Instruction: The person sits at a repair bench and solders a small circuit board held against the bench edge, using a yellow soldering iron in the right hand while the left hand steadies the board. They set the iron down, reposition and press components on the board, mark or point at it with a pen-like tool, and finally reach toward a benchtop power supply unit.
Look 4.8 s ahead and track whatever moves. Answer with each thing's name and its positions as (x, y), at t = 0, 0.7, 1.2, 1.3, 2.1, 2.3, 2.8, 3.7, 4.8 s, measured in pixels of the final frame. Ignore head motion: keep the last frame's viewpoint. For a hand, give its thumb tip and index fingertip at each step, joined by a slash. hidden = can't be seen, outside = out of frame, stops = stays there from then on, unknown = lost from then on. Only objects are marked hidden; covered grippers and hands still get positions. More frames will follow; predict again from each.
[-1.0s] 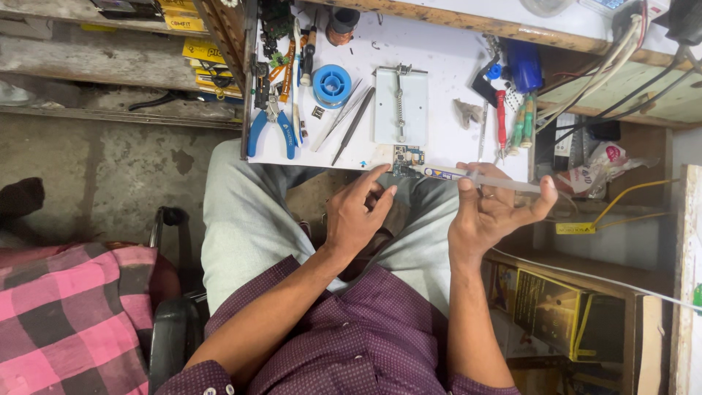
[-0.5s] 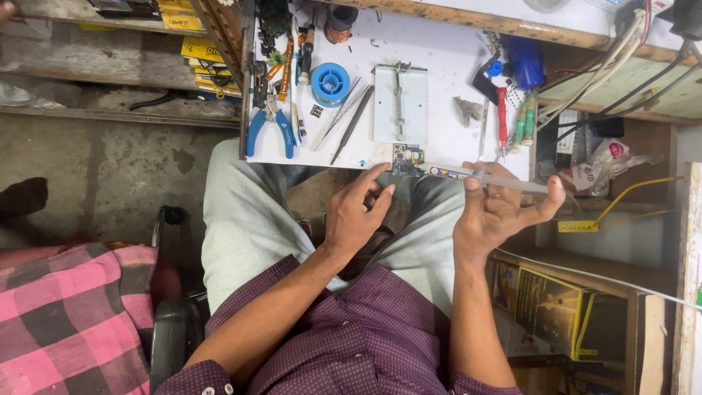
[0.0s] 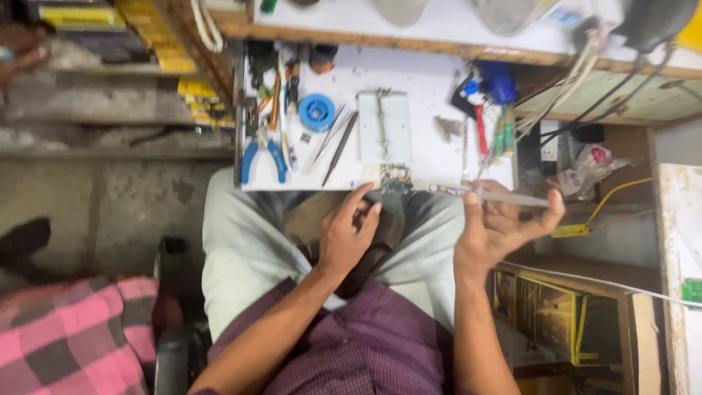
flux syringe with blue label: (469, 194) (465, 164) (433, 120) (436, 101) stops
left hand: (378, 207)/(372, 185) (440, 291)/(434, 275) (397, 318)/(396, 302) (385, 313)/(385, 299) (323, 196)/(315, 188) (338, 146)/(336, 134) (347, 109)/(345, 103) (376, 138)/(370, 115) (369, 240)/(356, 241)
right hand: (473, 190)/(553, 195) (468, 182)/(471, 170) (446, 165)/(419, 135) (447, 163)/(419, 132) (438, 226)/(443, 224) (422, 256)/(429, 259) (428, 234)/(436, 236) (437, 237)/(442, 239) (526, 184)/(528, 180)

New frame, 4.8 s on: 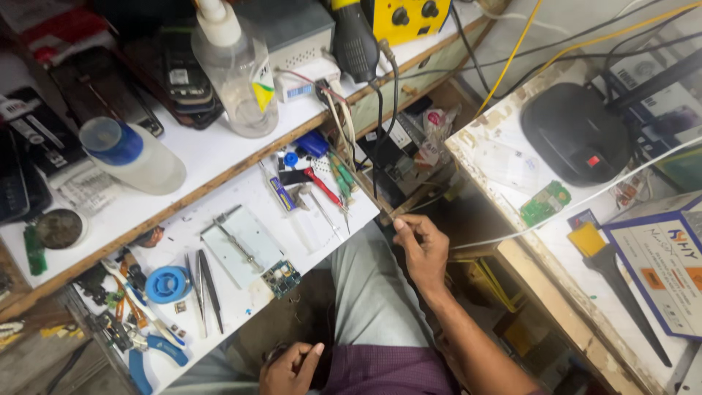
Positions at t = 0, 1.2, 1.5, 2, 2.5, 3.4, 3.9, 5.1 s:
left hand: (321, 343)/(312, 352) (318, 340)/(311, 335) (314, 342)/(307, 336) (309, 339)/(304, 332) (308, 335)/(302, 329) (302, 350)/(298, 344) (303, 350)/(301, 345) (308, 350)/(307, 349)
right hand: (396, 223)/(398, 215) (424, 23)/outside (422, 17)/outside (413, 14)/outside (398, 20)/outside (370, 66)/(381, 40) (381, 111)/(383, 101) (387, 127)/(388, 118)

